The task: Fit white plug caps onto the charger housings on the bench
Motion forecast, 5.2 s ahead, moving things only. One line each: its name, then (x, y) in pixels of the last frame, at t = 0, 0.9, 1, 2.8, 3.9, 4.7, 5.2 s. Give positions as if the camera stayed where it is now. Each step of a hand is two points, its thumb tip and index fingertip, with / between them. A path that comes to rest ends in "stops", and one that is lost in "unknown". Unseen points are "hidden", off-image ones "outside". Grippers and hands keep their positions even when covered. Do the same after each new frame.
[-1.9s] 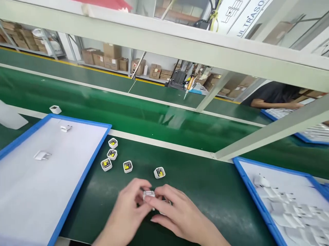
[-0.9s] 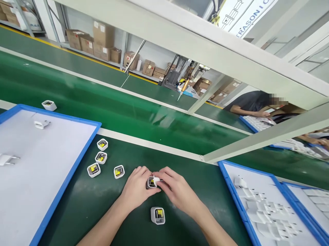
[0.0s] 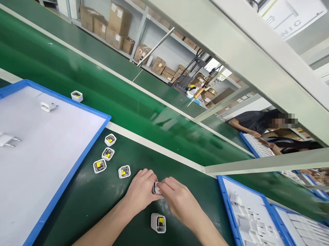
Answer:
white plug cap: (7, 140) (7, 140) (7, 140) (7, 140) (168, 181) (155, 183) (156, 185)
white charger housing: (77, 96) (77, 96) (77, 96) (77, 96) hidden (161, 196) (157, 193)
left hand: (161, 194)/(155, 187) (156, 190)/(154, 188) (157, 192)/(154, 188) (92, 160)/(94, 155) (158, 186)/(170, 175) (151, 190)/(149, 182) (149, 191)/(147, 184)
right hand: (168, 189)/(160, 194) (167, 190)/(158, 195) (165, 189)/(156, 193) (170, 144)/(171, 134) (164, 183)/(160, 170) (158, 184)/(152, 180) (158, 184)/(156, 184)

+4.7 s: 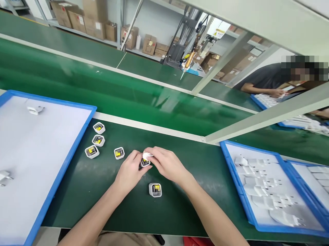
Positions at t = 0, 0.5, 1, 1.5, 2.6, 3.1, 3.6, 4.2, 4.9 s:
white plug cap: (147, 156) (145, 156) (143, 159) (142, 159) (305, 158) hidden hidden hidden hidden
white charger housing: (145, 163) (145, 162) (143, 163) (143, 163) (279, 154) hidden hidden hidden hidden
white plug cap: (4, 178) (4, 178) (4, 178) (4, 178) hidden hidden hidden (131, 173) (155, 163)
white charger housing: (119, 153) (119, 153) (119, 153) (119, 153) (119, 153) (119, 153) (119, 153) (119, 153) (123, 158)
left hand: (149, 164)/(145, 158) (147, 166)/(144, 160) (147, 165)/(144, 160) (146, 163)/(144, 160) (144, 169)/(145, 166) (147, 164)/(148, 164) (38, 156)/(43, 144) (127, 180)/(132, 164) (130, 158)/(123, 149)
right hand: (149, 156)/(145, 154) (148, 156)/(147, 157) (148, 159)/(146, 160) (149, 158)/(145, 163) (291, 153)/(289, 158) unknown

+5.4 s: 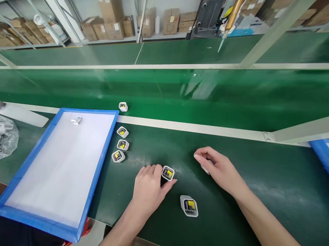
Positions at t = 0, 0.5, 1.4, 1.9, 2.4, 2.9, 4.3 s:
white plug cap: (205, 167) (202, 159) (197, 214) (184, 217) (180, 213) (203, 207) (167, 177)
white charger housing: (168, 174) (170, 171) (173, 175) (173, 175) (173, 175) (173, 175) (177, 181)
left hand: (170, 177)/(161, 175) (171, 174)/(166, 170) (179, 215)/(179, 196) (188, 214)/(187, 207) (188, 213)/(187, 207) (189, 217)/(188, 205) (178, 183)/(174, 177)
right hand: (197, 153)/(196, 157) (198, 155)/(191, 150) (195, 217)/(197, 209) (192, 218)/(187, 214) (191, 215)/(185, 211) (219, 209)/(216, 205) (178, 178)/(176, 177)

